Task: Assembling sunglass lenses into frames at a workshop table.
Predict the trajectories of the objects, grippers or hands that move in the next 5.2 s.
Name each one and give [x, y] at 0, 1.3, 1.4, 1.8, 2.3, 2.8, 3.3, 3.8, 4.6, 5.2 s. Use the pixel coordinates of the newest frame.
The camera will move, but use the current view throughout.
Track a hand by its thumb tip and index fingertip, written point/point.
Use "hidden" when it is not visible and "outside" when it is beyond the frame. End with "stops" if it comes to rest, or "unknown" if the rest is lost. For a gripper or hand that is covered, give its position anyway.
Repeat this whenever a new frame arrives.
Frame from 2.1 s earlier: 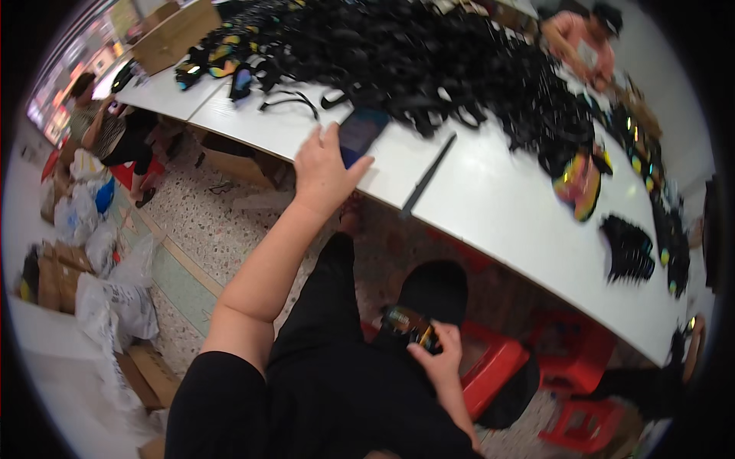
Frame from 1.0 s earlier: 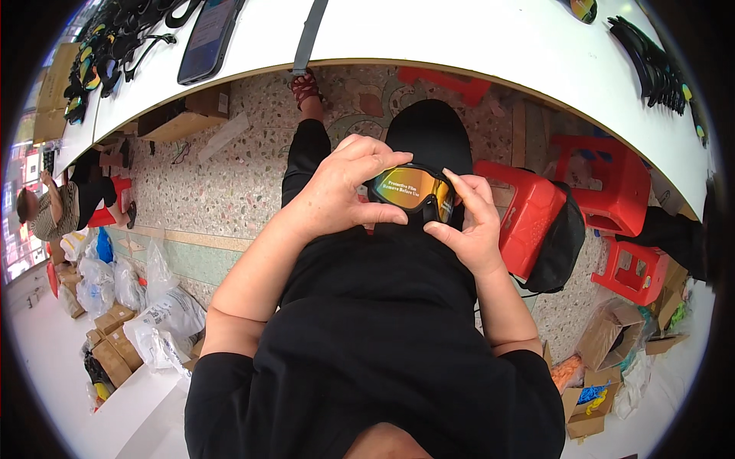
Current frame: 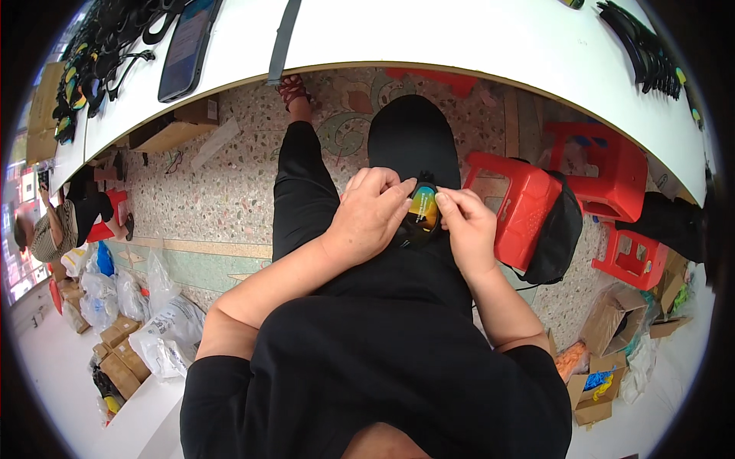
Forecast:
black goggles with mirrored lens: [421, 211] [445, 229] [445, 228] [441, 219] [431, 212] [417, 222] [409, 222] [413, 228] [407, 239] [413, 235]
left hand: [401, 199]/[410, 178] [448, 219]/[440, 216] [450, 216]/[441, 213] [442, 195]/[427, 195] [423, 217]/[415, 212] [400, 233]/[404, 196] [407, 228]/[392, 200] [412, 241]/[398, 204] [395, 256]/[392, 242] [410, 250]/[405, 216]
right hand: [437, 199]/[435, 190] [451, 228]/[455, 213] [450, 223]/[455, 210] [443, 221]/[457, 195] [430, 223]/[442, 186] [409, 219]/[395, 188] [421, 246]/[431, 226] [422, 262]/[432, 204] [408, 258]/[416, 230] [407, 255]/[420, 213]

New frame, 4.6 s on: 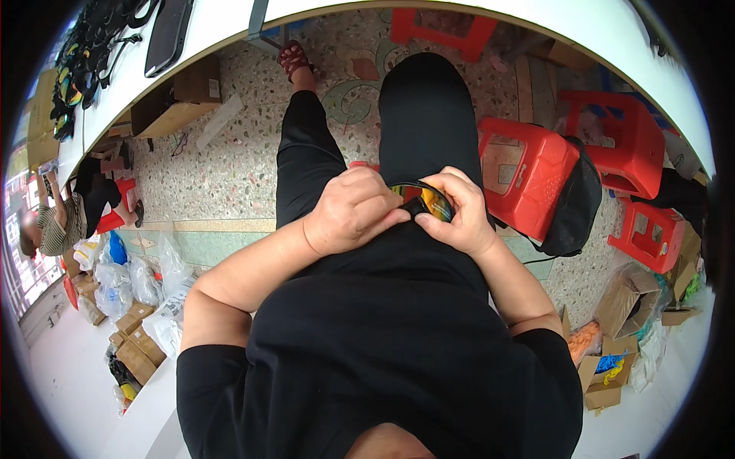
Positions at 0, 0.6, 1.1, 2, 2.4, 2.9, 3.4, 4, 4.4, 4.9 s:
black goggles with mirrored lens: [416, 199] [421, 195] [419, 197] [403, 205] [410, 199] [423, 192] [415, 174] [627, 61] [627, 18] hidden
left hand: [402, 217]/[398, 202] [419, 211]/[413, 174] [413, 196]/[407, 177] [387, 237]/[394, 179] [398, 231]/[400, 176] [414, 205]/[411, 167] [404, 193]/[396, 145] [394, 176]/[395, 159] [400, 172]/[398, 161] [402, 177]/[399, 163]
right hand: [417, 220]/[425, 190] [416, 217]/[429, 171] [409, 215]/[420, 182] [426, 232]/[424, 182] [421, 222]/[431, 176] [423, 202]/[439, 174] [426, 210]/[456, 152] [651, 105]/[661, 101] [640, 51]/[654, 63] unknown

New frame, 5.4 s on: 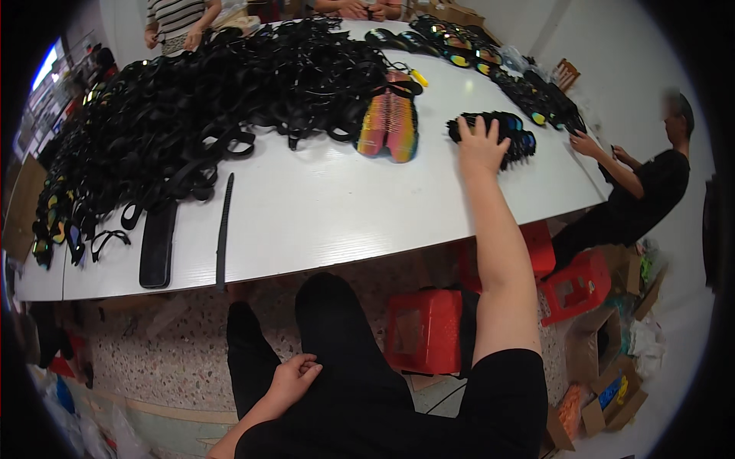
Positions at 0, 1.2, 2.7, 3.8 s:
iridescent mirrored lens: hidden [390, 137] [374, 324] [322, 343]
left hand: [318, 367]/[313, 358] [295, 350]/[291, 340] [279, 313]/[293, 322] [272, 325]/[281, 323]
right hand: [467, 138]/[463, 119] [398, 145]/[397, 126] [383, 328]/[357, 310] [330, 355]/[334, 333]

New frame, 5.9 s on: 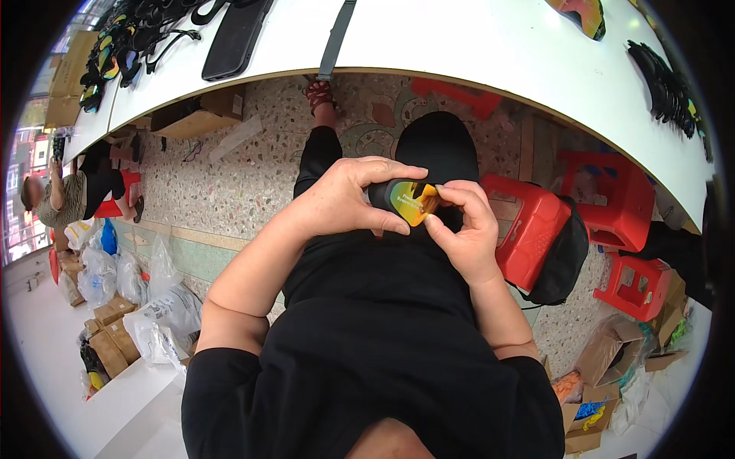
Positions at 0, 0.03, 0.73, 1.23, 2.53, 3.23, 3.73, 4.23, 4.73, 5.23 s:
iridescent mirrored lens: [420, 202] [420, 202] [415, 217] [418, 217] [417, 216] [405, 208] [400, 197] [405, 192] [406, 178] [419, 192]
thick black rubber goggle frame: [393, 193] [393, 193] [405, 197] [409, 195] [421, 205] [404, 219] [401, 208] [404, 203] [408, 189] [420, 203]
left hand: [401, 227]/[427, 171] [400, 228]/[426, 172] [394, 254]/[416, 189] [399, 250]/[416, 185] [408, 238]/[417, 191] [390, 219]/[392, 182] [384, 211]/[381, 176] [394, 210]/[383, 172] [401, 199]/[380, 165] [417, 211]/[397, 178]
right hand: [427, 217]/[438, 192] [427, 218]/[438, 193] [436, 233]/[431, 188] [441, 214]/[433, 196] [435, 249]/[431, 194] [491, 224]/[437, 201] [493, 208]/[442, 191] [465, 215]/[440, 176] [430, 248]/[440, 181] [458, 203]/[453, 211]

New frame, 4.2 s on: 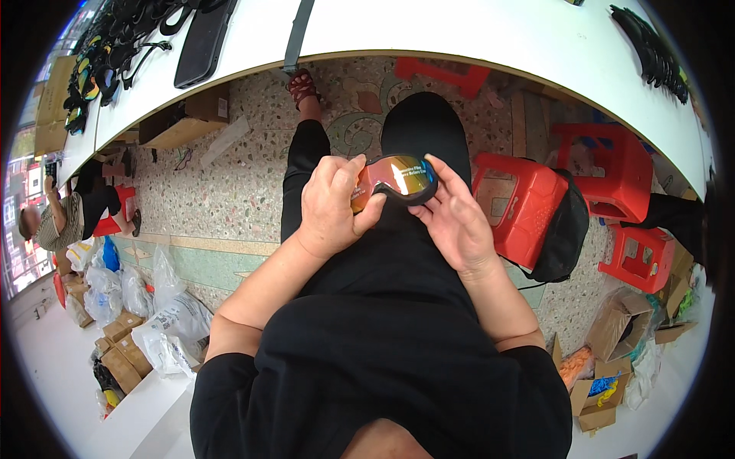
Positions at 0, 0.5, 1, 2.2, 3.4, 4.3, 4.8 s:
iridescent mirrored lens: [390, 177] [390, 163] [406, 175] [395, 177] [415, 197] [402, 181] [403, 171]
thick black rubber goggle frame: [390, 188] [393, 174] [408, 187] [399, 187] [410, 203] [380, 173] [385, 171]
left hand: [382, 197]/[365, 158] [388, 184]/[362, 152] [405, 195]/[381, 163] [394, 198]/[379, 162] [399, 169]/[397, 167] [399, 183]/[397, 171] [407, 194]/[412, 172]
right hand: [454, 195]/[427, 158] [419, 233]/[427, 163] [449, 184]/[444, 192] [441, 215]/[457, 201] [407, 215]/[428, 186] [396, 198]/[410, 173] [393, 188]/[399, 161]

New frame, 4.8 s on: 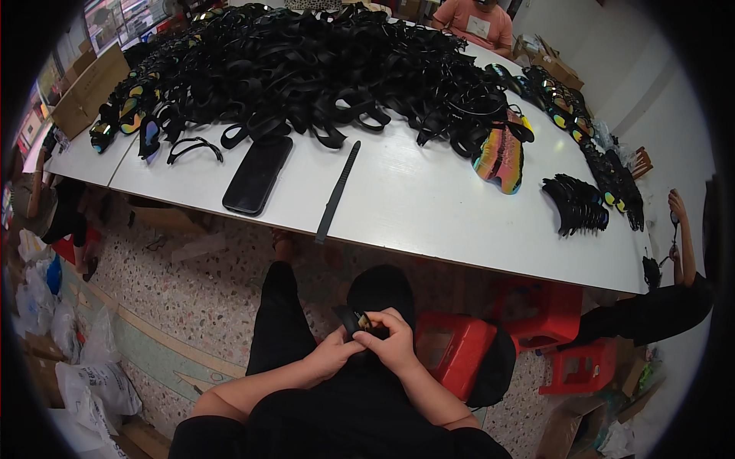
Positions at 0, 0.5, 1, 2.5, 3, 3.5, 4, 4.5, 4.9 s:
thick black rubber goggle frame: [351, 321] [348, 317] [342, 322] [339, 322] [342, 323] [353, 315] [368, 317] [365, 318] [362, 322]
thin black goggle rim: hidden hidden [433, 139] [408, 157] [424, 186] [401, 339] [391, 328] [387, 329] [381, 331]
left hand: [367, 340]/[370, 324] [360, 335]/[363, 327] [355, 335]/[357, 327] [353, 335]/[355, 327] [356, 337]/[357, 329] [363, 332]/[365, 322] [381, 336]/[385, 325] stops
right hand: [356, 334]/[364, 315] [351, 335]/[354, 307] [426, 144]/[434, 133] [426, 153]/[425, 146] [426, 218]/[436, 214] [404, 326]/[409, 315] [399, 332]/[398, 316] [394, 333]/[393, 317] [389, 334]/[386, 318]

